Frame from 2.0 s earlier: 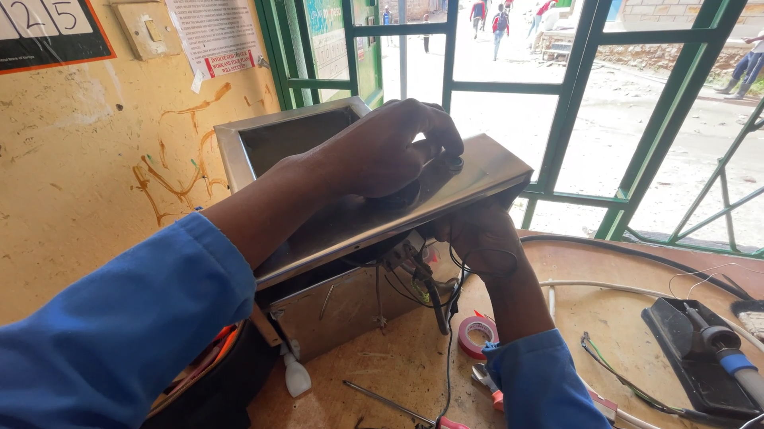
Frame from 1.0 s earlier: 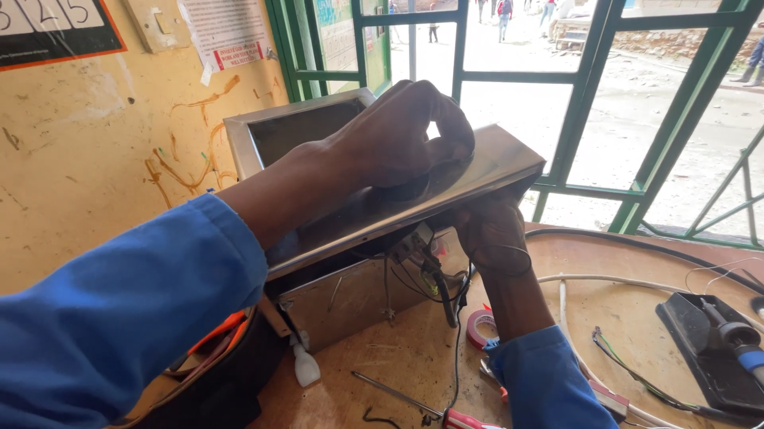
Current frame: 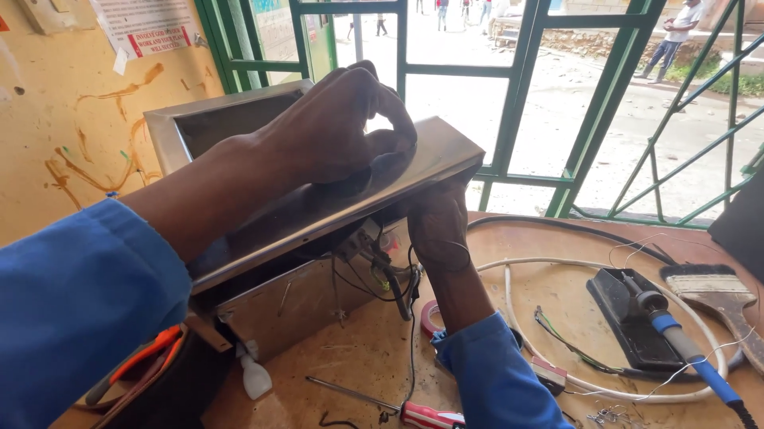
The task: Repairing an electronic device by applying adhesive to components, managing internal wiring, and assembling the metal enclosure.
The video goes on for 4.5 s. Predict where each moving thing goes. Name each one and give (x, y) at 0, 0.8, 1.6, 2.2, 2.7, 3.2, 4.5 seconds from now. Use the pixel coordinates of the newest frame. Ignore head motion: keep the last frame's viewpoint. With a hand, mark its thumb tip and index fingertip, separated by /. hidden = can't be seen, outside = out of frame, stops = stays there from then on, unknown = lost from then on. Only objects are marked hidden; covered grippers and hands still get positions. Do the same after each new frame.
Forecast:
left hand: (403, 142)/(412, 149) (399, 137)/(409, 149) (392, 137)/(405, 149) (407, 148)/(396, 156) (391, 146)/(400, 159) (401, 147)/(399, 157) (384, 142)/(400, 147)
right hand: (399, 202)/(438, 161) (402, 197)/(418, 155) (396, 201)/(405, 201) (403, 187)/(405, 201) (404, 195)/(415, 192) (400, 183)/(410, 171) (400, 181)/(403, 174)

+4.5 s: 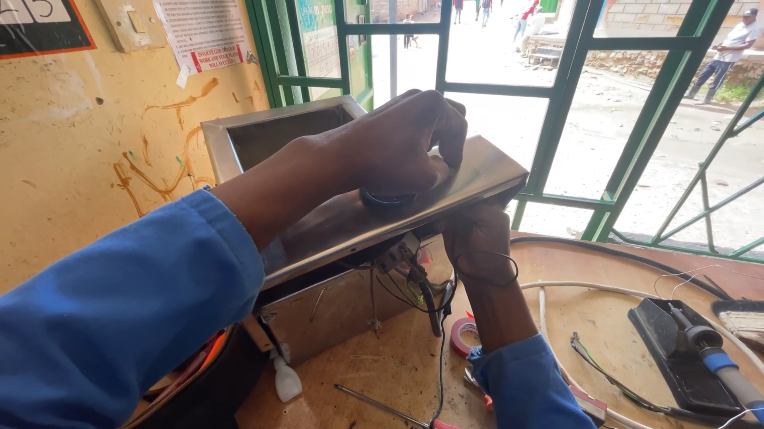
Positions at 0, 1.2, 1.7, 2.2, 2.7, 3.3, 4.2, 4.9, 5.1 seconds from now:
left hand: (438, 162)/(453, 168) (454, 166)/(437, 176) (452, 167)/(436, 173) (452, 165)/(438, 172) (450, 164)/(439, 173) (444, 160)/(440, 168) (426, 147)/(436, 172) (403, 116)/(430, 107) (405, 89)/(414, 88)
right hand: (446, 199)/(450, 193) (436, 193)/(449, 178) (437, 193)/(452, 169) (443, 189)/(450, 166) (443, 190)/(446, 180) (453, 187)/(450, 187) (451, 227)/(452, 216) (455, 198)/(429, 177) (486, 208)/(440, 203)

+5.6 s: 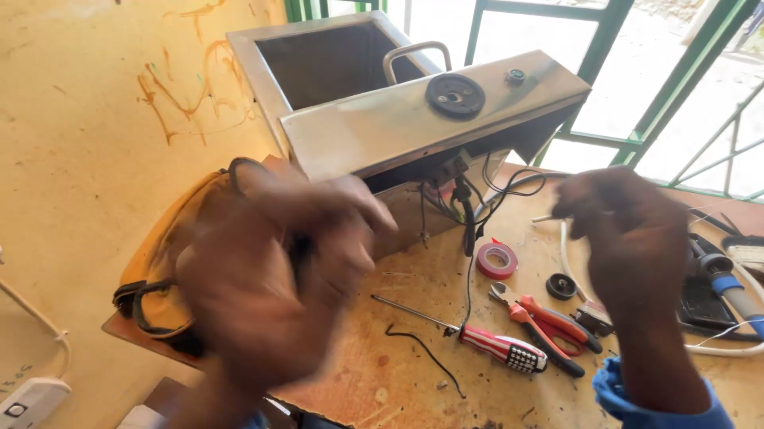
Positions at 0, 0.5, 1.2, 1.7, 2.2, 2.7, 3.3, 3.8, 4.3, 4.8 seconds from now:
thin black wires: (499, 197) (472, 191) (486, 186) (497, 172) (507, 168) (507, 179) (510, 179) (507, 165) (499, 164) (486, 167)
metal thermostat switch: (445, 169) (442, 172) (453, 159) (445, 159) (419, 159) (424, 156) (429, 151) hidden hidden hidden
left hand: (354, 203)/(363, 204) (405, 223)/(411, 190) (456, 170)/(454, 133) (455, 140)/(442, 114) (416, 158)/(439, 131) (442, 141)/(420, 113) (434, 134)/(416, 118) (427, 129)/(416, 123) (427, 123)/(425, 128) (424, 125)/(429, 140)
right hand: (573, 188)/(558, 195) (459, 184)/(469, 164) (492, 136)/(487, 149) (508, 128)/(486, 137) (505, 132)/(500, 138) (494, 138)/(487, 142) (499, 144)/(508, 139) (498, 214)/(477, 197) (490, 179)/(469, 169) (496, 164)/(486, 152)

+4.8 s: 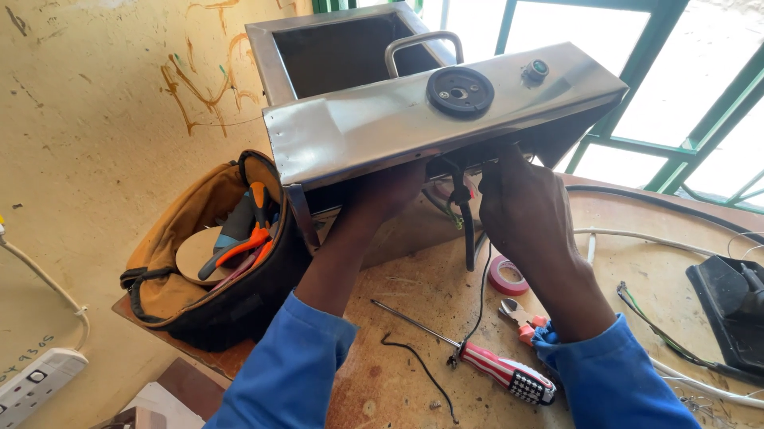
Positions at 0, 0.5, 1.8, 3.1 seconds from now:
thin black wires: (492, 173) (476, 178) (509, 171) (503, 172)
left hand: (424, 124)/(433, 141) (420, 130)/(432, 154) (437, 160)/(431, 163) (438, 131)/(435, 131)
right hand: (504, 170)/(495, 157) (493, 151)/(485, 162) (487, 198)/(500, 178) (516, 170)/(509, 172)

